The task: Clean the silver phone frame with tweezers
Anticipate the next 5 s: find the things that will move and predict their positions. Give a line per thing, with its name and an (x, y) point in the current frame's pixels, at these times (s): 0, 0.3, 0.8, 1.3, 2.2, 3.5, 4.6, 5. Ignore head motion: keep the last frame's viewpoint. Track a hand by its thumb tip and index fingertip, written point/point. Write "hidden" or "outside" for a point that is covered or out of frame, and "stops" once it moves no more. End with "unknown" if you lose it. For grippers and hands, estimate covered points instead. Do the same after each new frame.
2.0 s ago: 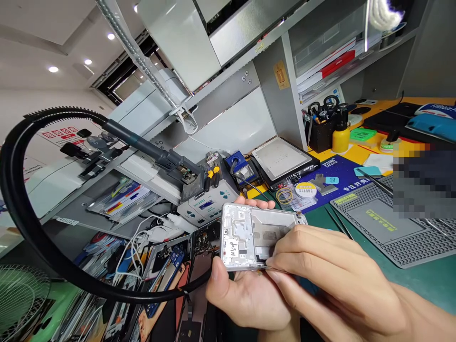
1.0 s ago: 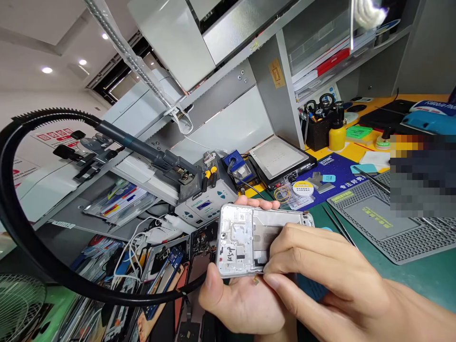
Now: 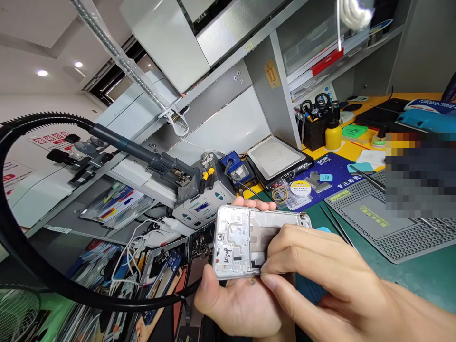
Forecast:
silver phone frame: (259, 242) (256, 241) (252, 239) (252, 240) (252, 241) (254, 221) (299, 199) (295, 204)
left hand: (196, 263)/(237, 204) (192, 264)/(234, 205) (191, 253)/(230, 205) (189, 255)/(229, 206) (188, 263)/(227, 206) (202, 211)/(232, 201) (264, 220)/(256, 205) (271, 219)/(271, 216)
right hand: (277, 274)/(269, 289) (280, 272)/(273, 286) (274, 270)/(273, 287) (277, 274)/(272, 290) (275, 277)/(268, 292) (265, 239)/(260, 203) (312, 222)/(302, 185) (310, 227)/(300, 191)

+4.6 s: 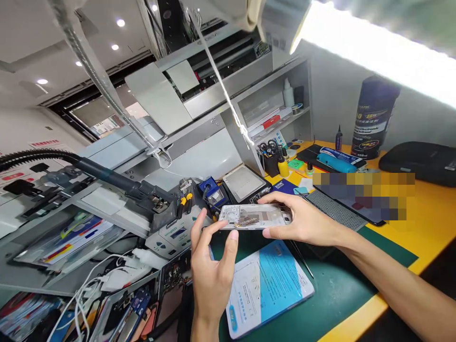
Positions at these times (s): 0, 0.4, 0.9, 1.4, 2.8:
left hand: (231, 235)/(226, 224) (237, 234)/(237, 232) (237, 242)/(241, 240) (221, 226)/(212, 220) (233, 229)/(231, 213)

